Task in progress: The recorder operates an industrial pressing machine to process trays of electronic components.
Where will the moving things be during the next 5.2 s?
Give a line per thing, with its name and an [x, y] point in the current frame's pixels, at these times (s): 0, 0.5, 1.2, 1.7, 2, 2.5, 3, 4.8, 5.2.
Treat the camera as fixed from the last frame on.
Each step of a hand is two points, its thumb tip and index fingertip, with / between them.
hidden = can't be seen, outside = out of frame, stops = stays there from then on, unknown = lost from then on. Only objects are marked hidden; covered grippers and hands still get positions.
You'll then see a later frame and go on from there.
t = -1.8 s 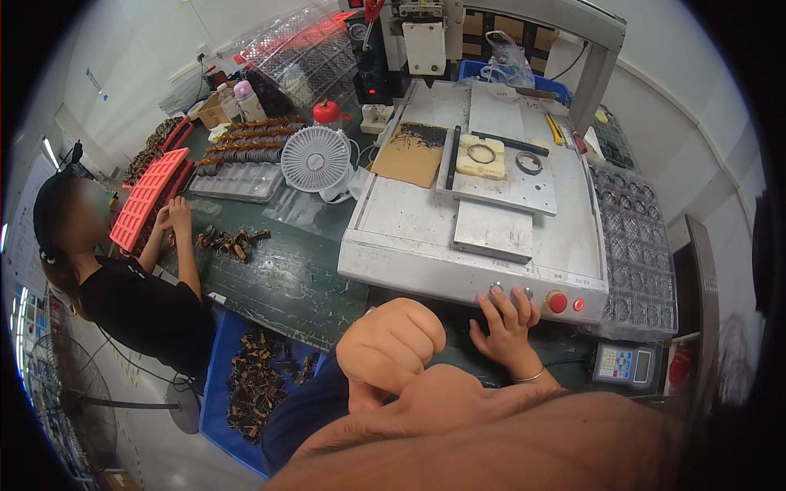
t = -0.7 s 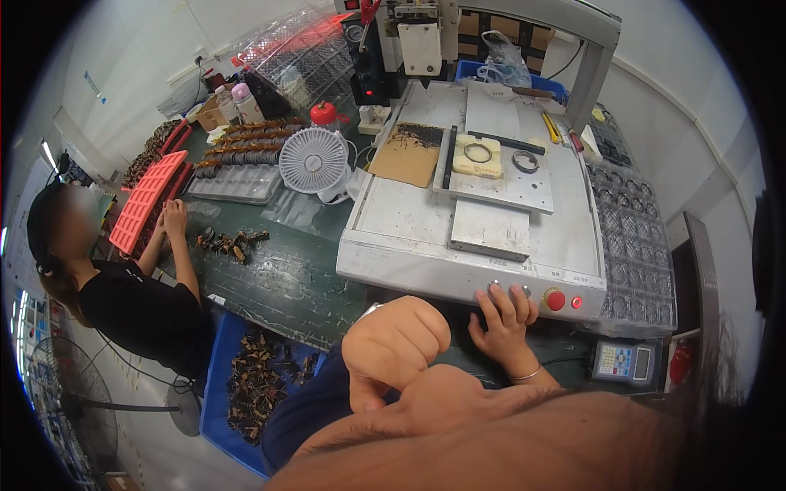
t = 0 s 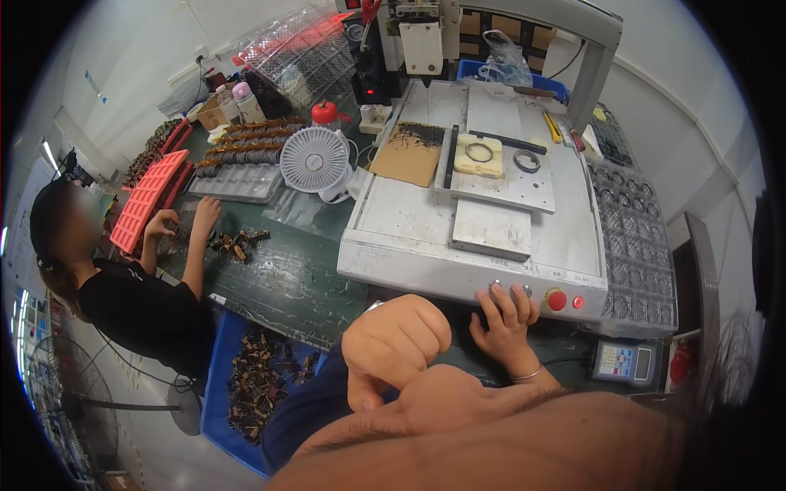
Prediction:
left hand: [386, 403]/[410, 388] [391, 395]/[405, 385] [395, 394]/[408, 386] [398, 393]/[408, 384] [408, 387]/[410, 376] [417, 206]/[394, 165] [410, 216]/[382, 184] [408, 218]/[387, 189] unknown

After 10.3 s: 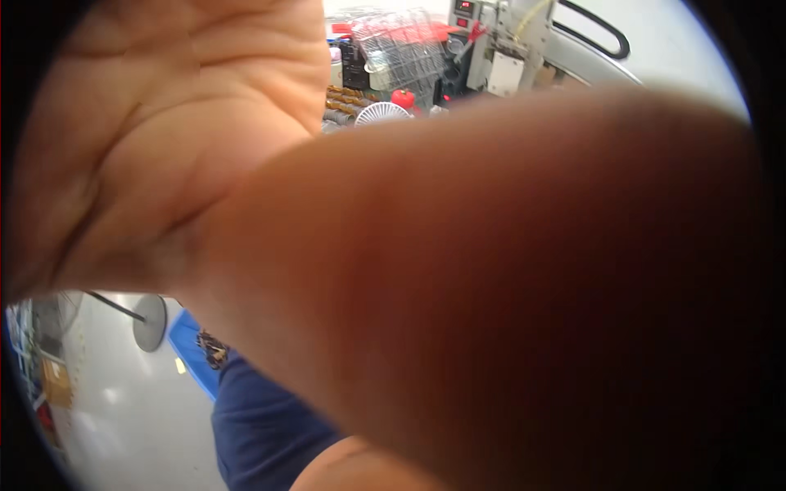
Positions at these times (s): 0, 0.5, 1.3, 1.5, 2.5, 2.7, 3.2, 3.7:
brown cardboard piece with black glue stains: [473, 153] [473, 153] [473, 153] [473, 153] [483, 123] [481, 116] [483, 124] [489, 131]
left hand: [439, 313]/[275, 206] [455, 304]/[330, 216] [507, 117]/[514, 90] [472, 136]/[473, 101] [483, 146]/[464, 119] [480, 137]/[460, 119] [485, 148]/[465, 122] [490, 154]/[473, 125]

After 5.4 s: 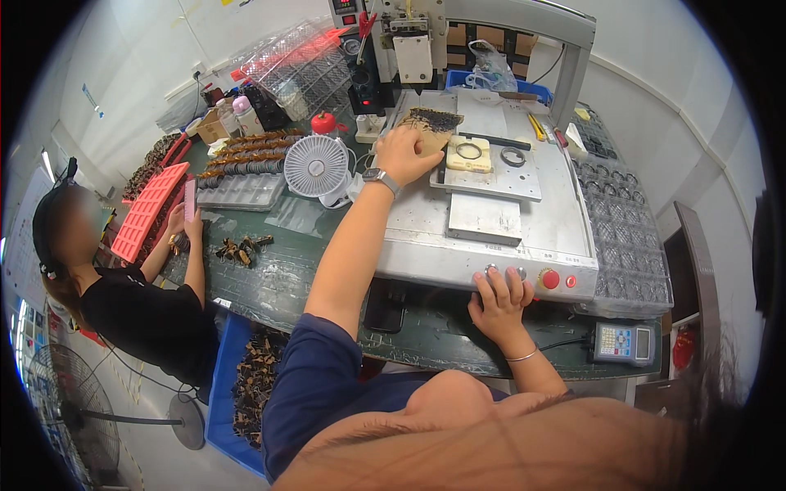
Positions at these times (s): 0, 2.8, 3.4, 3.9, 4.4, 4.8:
brown cardboard piece with black glue stains: [427, 131] hidden [431, 130] [437, 124] [440, 121] [443, 119]

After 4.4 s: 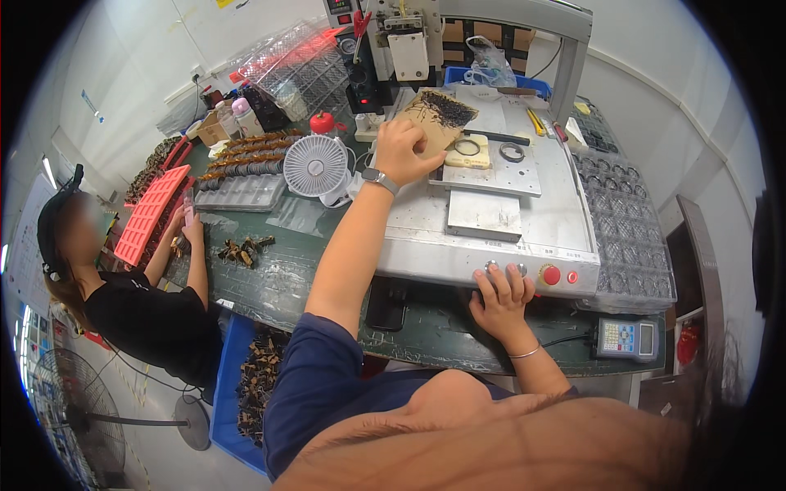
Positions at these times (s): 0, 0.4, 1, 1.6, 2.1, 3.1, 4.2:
brown cardboard piece with black glue stains: [437, 118] [439, 116] [433, 124] [431, 123] [432, 123] [421, 123] [399, 152]

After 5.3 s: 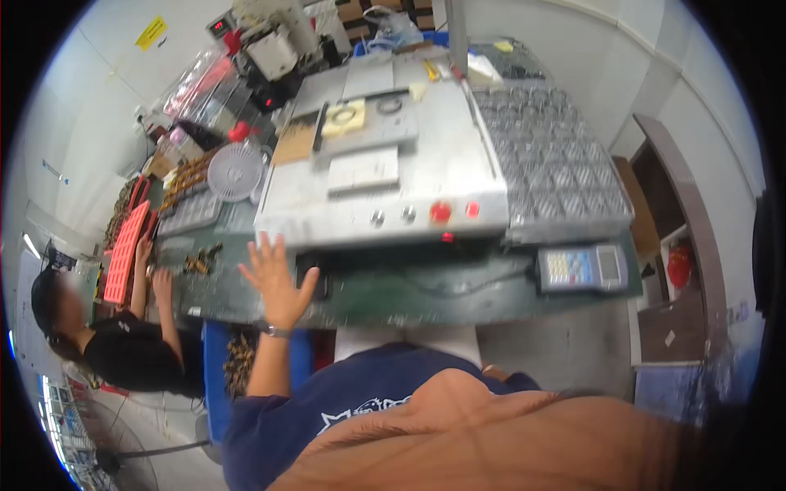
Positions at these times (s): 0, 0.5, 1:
left hand: [311, 269]/[274, 235] [296, 187]/[279, 161] [291, 185]/[247, 154]
right hand: [486, 340]/[481, 348] [473, 305]/[466, 314] [492, 333]/[486, 341]

